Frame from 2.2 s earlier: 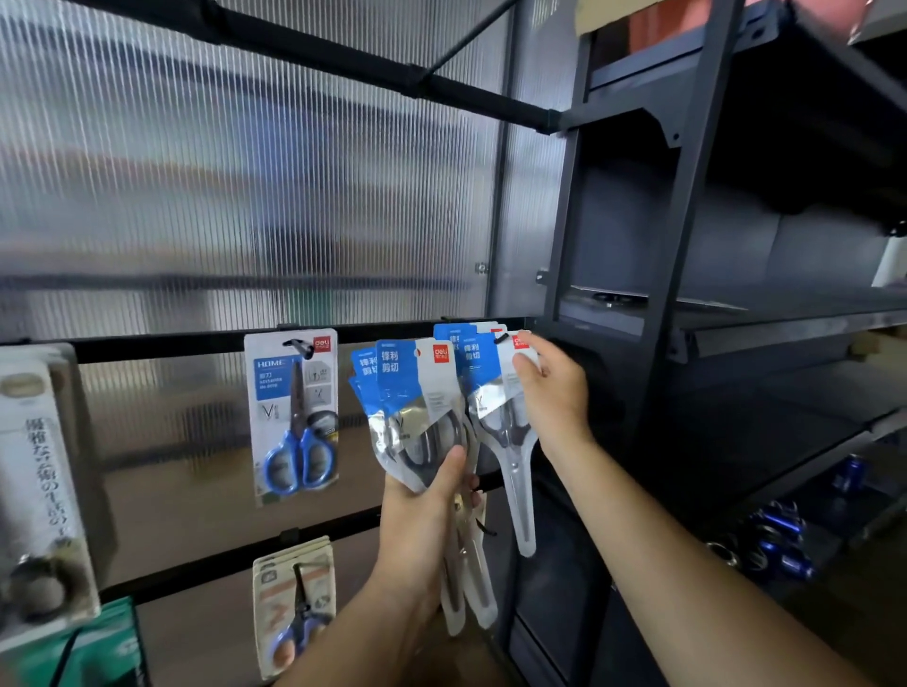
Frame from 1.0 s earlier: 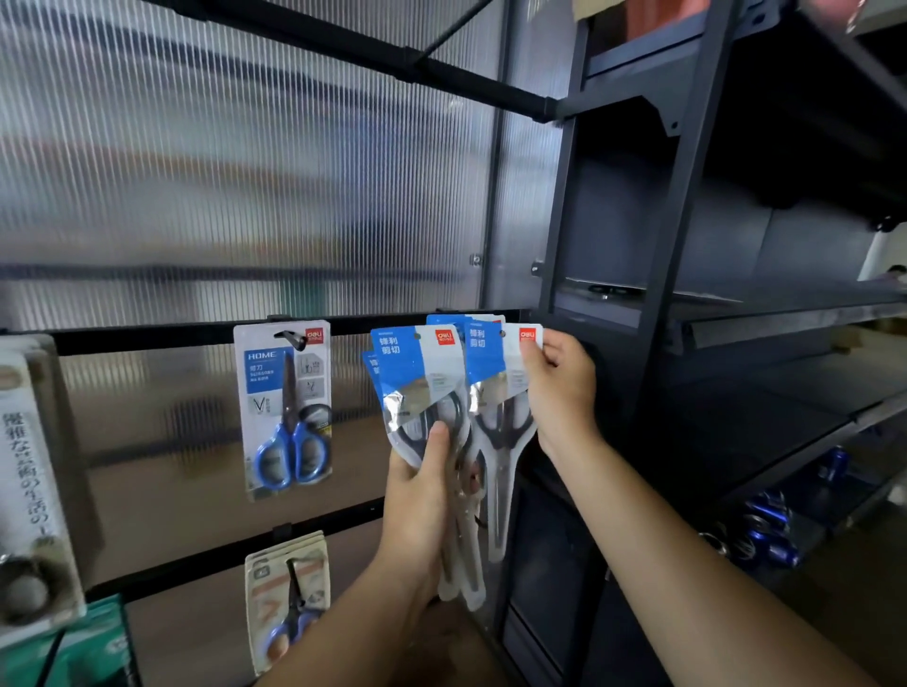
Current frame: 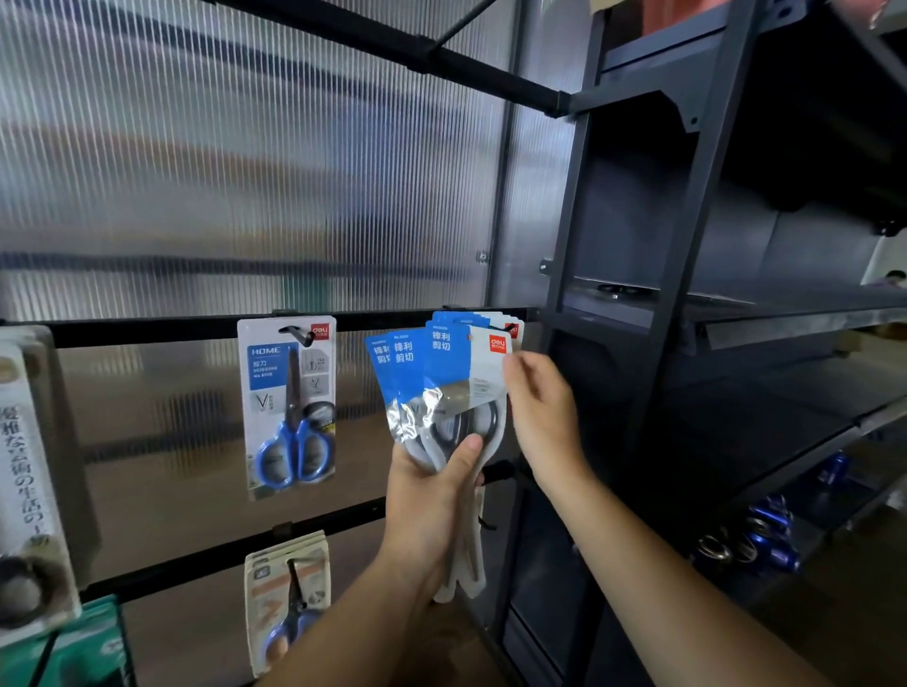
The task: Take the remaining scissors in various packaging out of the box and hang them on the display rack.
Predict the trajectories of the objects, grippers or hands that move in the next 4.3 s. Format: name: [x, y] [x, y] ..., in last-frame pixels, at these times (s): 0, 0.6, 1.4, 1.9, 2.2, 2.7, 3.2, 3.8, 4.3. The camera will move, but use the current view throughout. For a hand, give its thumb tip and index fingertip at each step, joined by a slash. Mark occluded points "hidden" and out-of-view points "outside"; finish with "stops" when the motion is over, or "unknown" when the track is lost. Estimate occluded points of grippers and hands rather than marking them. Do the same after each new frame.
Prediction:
blue and white scissors pack: [465, 414] [513, 409] hidden hidden hidden hidden hidden hidden hidden
blue and white scissors pack: [411, 390] [441, 413] [469, 406] [516, 410] [515, 409] [518, 390] hidden hidden hidden
blue and white scissors pack: [388, 394] [398, 395] [416, 391] [437, 397] [442, 393] [472, 397] [518, 395] [501, 383] [492, 390]
left hand: [478, 443]/[459, 418] [444, 423]/[457, 427] [471, 423]/[470, 423] [446, 406]/[462, 403] [447, 407]/[461, 404] [473, 420]/[491, 419] [516, 392]/[491, 321] [503, 401]/[477, 337] [489, 441]/[462, 365]
right hand: [505, 359]/[500, 362] [537, 338]/[531, 333] [504, 352]/[506, 348] [539, 357]/[543, 325] [538, 349]/[542, 322] [531, 343]/[530, 325] [542, 344]/[544, 314] [511, 355]/[512, 332] [489, 414]/[508, 363]

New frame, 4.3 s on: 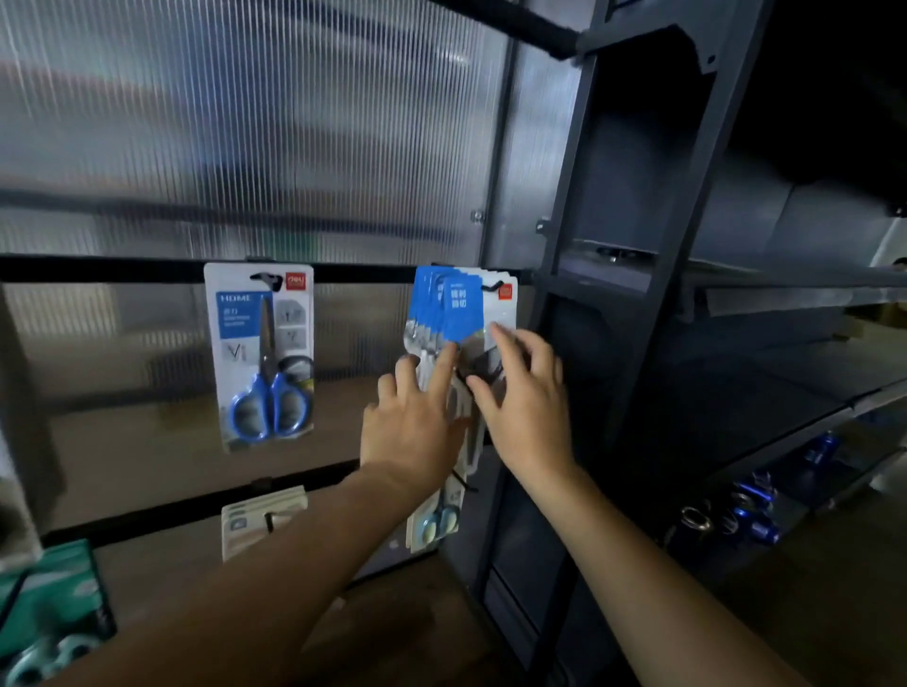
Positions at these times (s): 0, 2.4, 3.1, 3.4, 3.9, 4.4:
left hand: [469, 407]/[445, 327] outside outside outside outside outside
right hand: [471, 379]/[494, 327] outside outside outside outside outside

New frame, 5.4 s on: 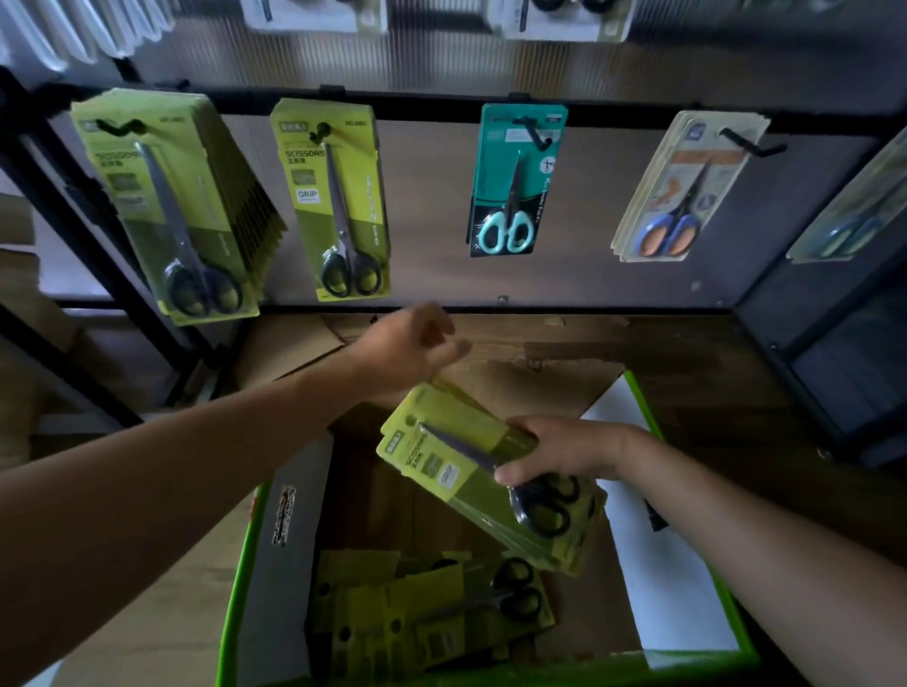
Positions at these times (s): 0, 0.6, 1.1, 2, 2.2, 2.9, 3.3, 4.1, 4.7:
yellow-green scissors pack: [482, 475] [443, 406] [349, 365] [285, 248] [276, 251] [267, 224] [287, 227] [257, 153] [257, 153]
yellow-green scissors pack: hidden hidden [387, 478] [273, 339] [272, 352] [258, 346] [264, 339] [296, 333] [327, 314]
left hand: [473, 345]/[454, 339] [419, 373]/[435, 388] [322, 356]/[353, 368] [211, 253]/[240, 279] [210, 281]/[234, 295] [188, 278]/[212, 287] [190, 271]/[213, 276] [227, 266]/[243, 273] [231, 257]/[273, 270]
right hand: [493, 478]/[485, 457] [441, 408]/[429, 408] [365, 348]/[371, 348] [329, 248]/[346, 175] [330, 260]/[347, 188] [333, 248]/[347, 159] [335, 237]/[360, 155] [366, 263]/[377, 186] [327, 247]/[329, 221]

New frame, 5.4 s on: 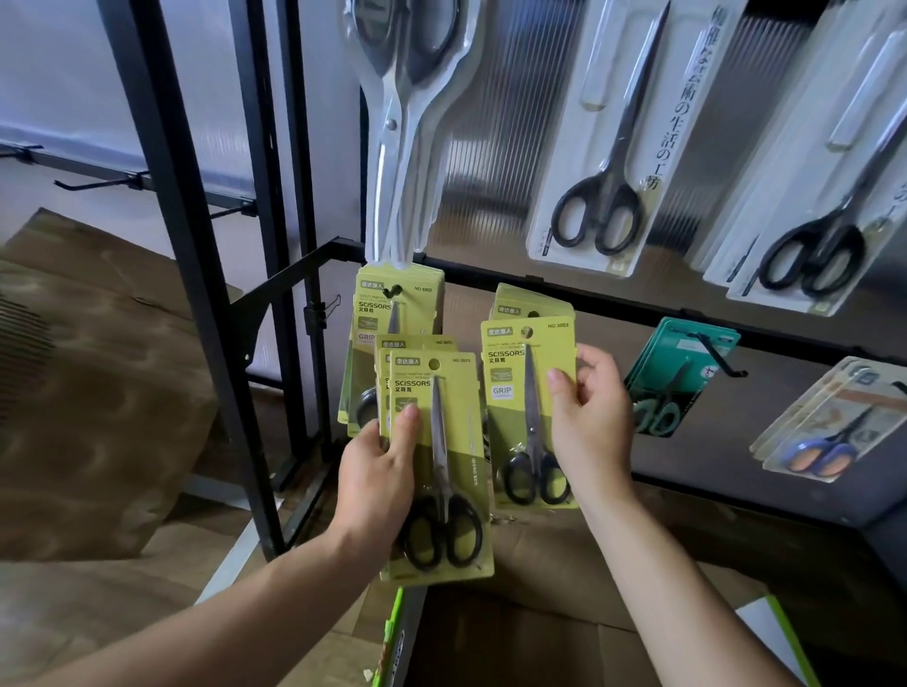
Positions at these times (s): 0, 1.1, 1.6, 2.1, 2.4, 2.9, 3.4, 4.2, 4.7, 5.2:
yellow-green scissors pack: [531, 411] [522, 352] [522, 352] [522, 352] [522, 352] [522, 352] [522, 352] hidden hidden hidden
yellow-green scissors pack: [441, 465] [471, 462] [447, 441] [396, 373] [397, 382] [378, 362] stops
yellow-green scissors pack: hidden hidden [380, 419] [306, 451] [254, 451] [315, 447] [470, 424] [526, 389] hidden hidden
yellow-green scissors pack: hidden hidden [361, 361] [294, 359] [247, 352] [298, 351] [412, 390] [460, 411] [522, 415] [518, 386]
left hand: [415, 400]/[430, 419] [451, 394]/[463, 416] [382, 384]/[407, 400] [277, 385]/[276, 435] [215, 381]/[212, 438] [281, 381]/[299, 417] [410, 377]/[423, 399] [449, 383]/[453, 409] [516, 387]/[518, 405] [502, 411]/[489, 379]
right hand: [552, 371]/[563, 349] [485, 403]/[503, 391] [464, 381]/[465, 374] [413, 318]/[418, 302] [410, 330]/[421, 320] [422, 330]/[441, 326] [500, 366]/[509, 350] [552, 346]/[566, 350] [554, 366]/[555, 370] [546, 355]/[569, 353]

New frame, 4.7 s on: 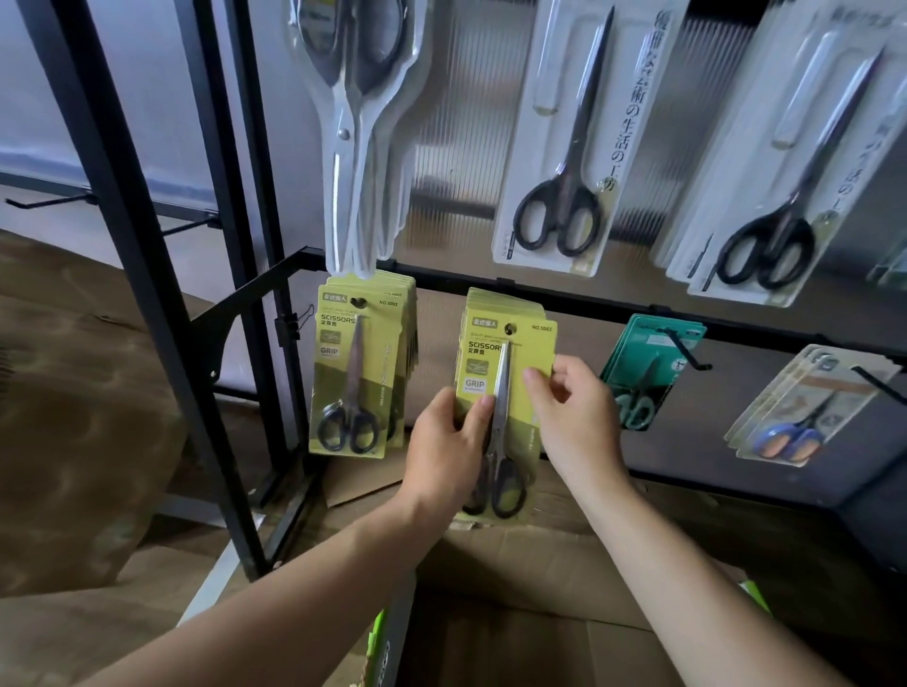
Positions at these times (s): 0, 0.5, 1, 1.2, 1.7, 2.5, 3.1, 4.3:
yellow-green scissors pack: [500, 418] [497, 388] [482, 380] [482, 380] [482, 380] [482, 380] [482, 380] hidden
yellow-green scissors pack: hidden hidden outside outside outside outside [588, 664] [514, 427]
yellow-green scissors pack: hidden hidden hidden hidden hidden hidden [517, 597] [416, 480]
yellow-green scissors pack: hidden hidden hidden hidden hidden hidden [533, 502] [393, 351]
left hand: [489, 391]/[492, 409] [478, 416]/[464, 384] [511, 593]/[489, 541] outside/[505, 675] outside [487, 622]/[482, 607] [512, 548]/[543, 558] [388, 399]/[384, 441]
right hand: [526, 368]/[528, 372] [520, 358]/[542, 354] [547, 584]/[545, 567] outside outside outside [554, 609]/[552, 576] [543, 367]/[560, 331]

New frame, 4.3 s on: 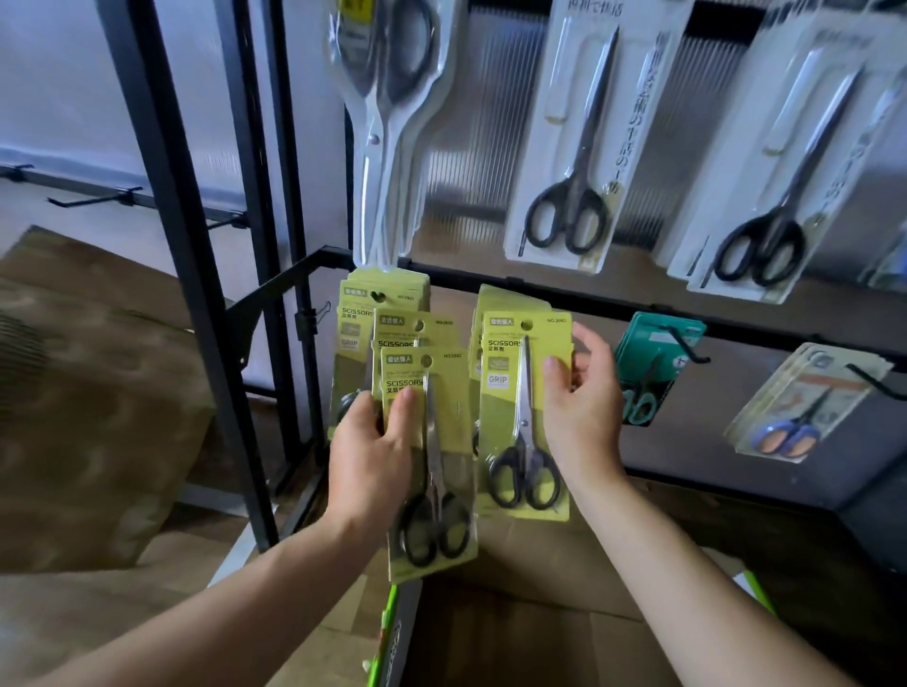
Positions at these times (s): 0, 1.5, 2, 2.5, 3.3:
yellow-green scissors pack: [523, 414] [516, 346] hidden hidden hidden
yellow-green scissors pack: [431, 460] [440, 448] [511, 405] [510, 377] [510, 377]
yellow-green scissors pack: [411, 340] [397, 365] [419, 392] [446, 405] [373, 378]
left hand: [406, 384]/[402, 424] [423, 372]/[421, 383] [401, 362]/[405, 391] [437, 377]/[426, 407] [351, 352]/[331, 298]
right hand: [550, 358]/[567, 324] [459, 385]/[476, 368] [546, 350]/[559, 337] [536, 350]/[557, 343] [389, 340]/[421, 291]

